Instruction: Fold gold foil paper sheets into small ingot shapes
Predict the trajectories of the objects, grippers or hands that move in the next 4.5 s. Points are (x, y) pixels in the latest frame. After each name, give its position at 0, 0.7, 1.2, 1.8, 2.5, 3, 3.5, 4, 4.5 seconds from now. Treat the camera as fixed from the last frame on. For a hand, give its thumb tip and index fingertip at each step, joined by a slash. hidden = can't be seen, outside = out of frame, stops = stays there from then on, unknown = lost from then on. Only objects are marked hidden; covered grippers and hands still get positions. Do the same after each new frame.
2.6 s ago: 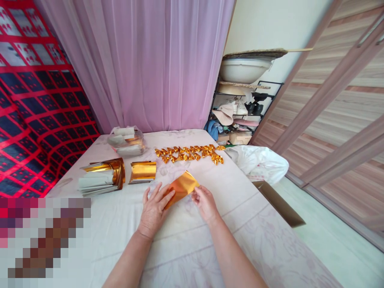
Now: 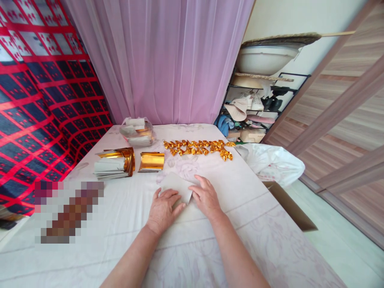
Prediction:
gold foil paper sheet: (176, 190) (177, 203) (180, 200) (179, 200) (179, 199) (179, 200) (178, 199) (179, 199) (179, 204)
left hand: (184, 204)/(182, 198) (172, 205)/(175, 208) (182, 214)/(185, 202) (188, 220)/(185, 202) (187, 220)/(184, 201) (186, 220)/(184, 201) (186, 217)/(184, 201) (186, 217)/(184, 201) (178, 213)/(182, 208)
right hand: (195, 192)/(187, 190) (184, 201)/(183, 205) (187, 198)/(189, 204) (189, 199)/(184, 188) (188, 197)/(184, 188) (186, 194)/(185, 189) (186, 194)/(183, 187) (185, 193)/(183, 190) (185, 195)/(184, 193)

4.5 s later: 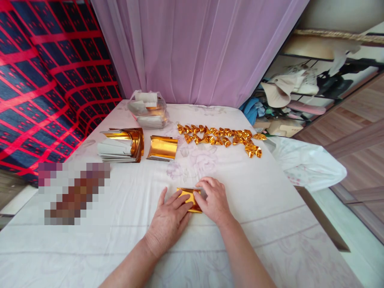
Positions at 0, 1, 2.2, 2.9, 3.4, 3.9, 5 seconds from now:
left hand: (189, 212)/(193, 206) (189, 212)/(194, 204) (180, 197)/(179, 196) (178, 194)/(175, 199) stops
right hand: (198, 191)/(196, 188) (197, 191)/(197, 190) (199, 195)/(201, 196) (198, 195)/(197, 199) (198, 194)/(198, 200) stops

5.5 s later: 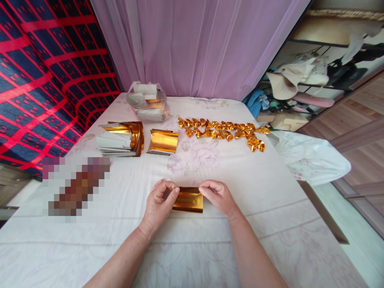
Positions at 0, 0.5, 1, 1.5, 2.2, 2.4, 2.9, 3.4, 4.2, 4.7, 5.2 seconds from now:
right hand: (199, 188)/(200, 194) (198, 185)/(197, 192) (199, 186)/(199, 191) (199, 186)/(199, 191) (199, 186)/(198, 188) (198, 186)/(194, 187) (199, 185)/(193, 187) (195, 187)/(188, 188) (193, 198)/(191, 199) (198, 203)/(193, 200) (198, 204)/(195, 206)

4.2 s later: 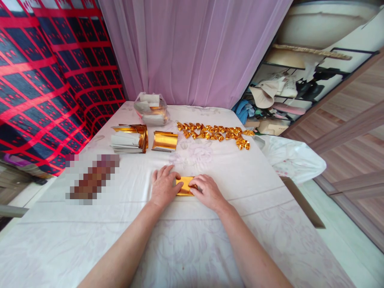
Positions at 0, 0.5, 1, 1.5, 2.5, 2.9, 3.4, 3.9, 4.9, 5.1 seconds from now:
left hand: (180, 183)/(179, 180) (180, 183)/(179, 180) (180, 183)/(180, 179) (180, 183)/(179, 179) (180, 182)/(180, 179) (180, 182)/(179, 179) (182, 190)/(179, 178) (184, 192)/(178, 174) (175, 193)/(173, 172) (176, 193)/(173, 172)
right hand: (192, 187)/(190, 188) (196, 191)/(192, 189) (196, 192)/(194, 194) (192, 192)/(194, 193) (204, 193)/(195, 192) (190, 190)/(187, 194) (191, 191)/(188, 190) (191, 191)/(188, 191) (190, 192)/(189, 193) (184, 193)/(188, 192)

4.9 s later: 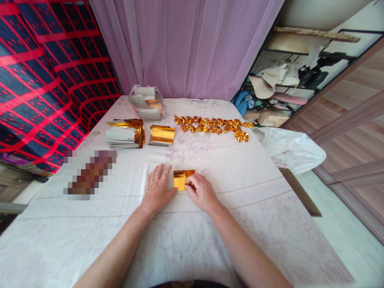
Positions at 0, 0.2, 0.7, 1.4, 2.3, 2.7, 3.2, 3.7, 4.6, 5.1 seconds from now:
left hand: (173, 187)/(170, 167) (173, 187)/(170, 167) (172, 188)/(170, 167) (176, 187)/(170, 166) (171, 183)/(169, 173) (175, 190)/(176, 187) (177, 192)/(176, 187) (174, 184)/(174, 185) (174, 179)/(173, 182) (174, 179)/(172, 184)
right hand: (187, 186)/(186, 187) (181, 187)/(185, 186) (191, 188)/(188, 189) (189, 186)/(186, 187) (197, 189)/(190, 186) (194, 189)/(188, 187) (192, 187)/(187, 186) (190, 186)/(188, 186) (193, 180)/(194, 185) (193, 179)/(194, 184)

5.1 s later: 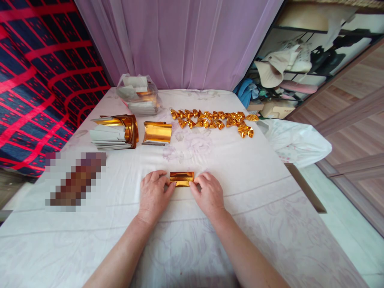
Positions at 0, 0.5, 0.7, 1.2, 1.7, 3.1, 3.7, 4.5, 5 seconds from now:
left hand: (172, 182)/(170, 187) (172, 182)/(169, 187) (172, 182)/(169, 188) (172, 182)/(169, 188) (172, 182)/(170, 187) (178, 195)/(184, 186) (178, 195)/(184, 185) (177, 194)/(181, 185) (170, 194)/(174, 186)

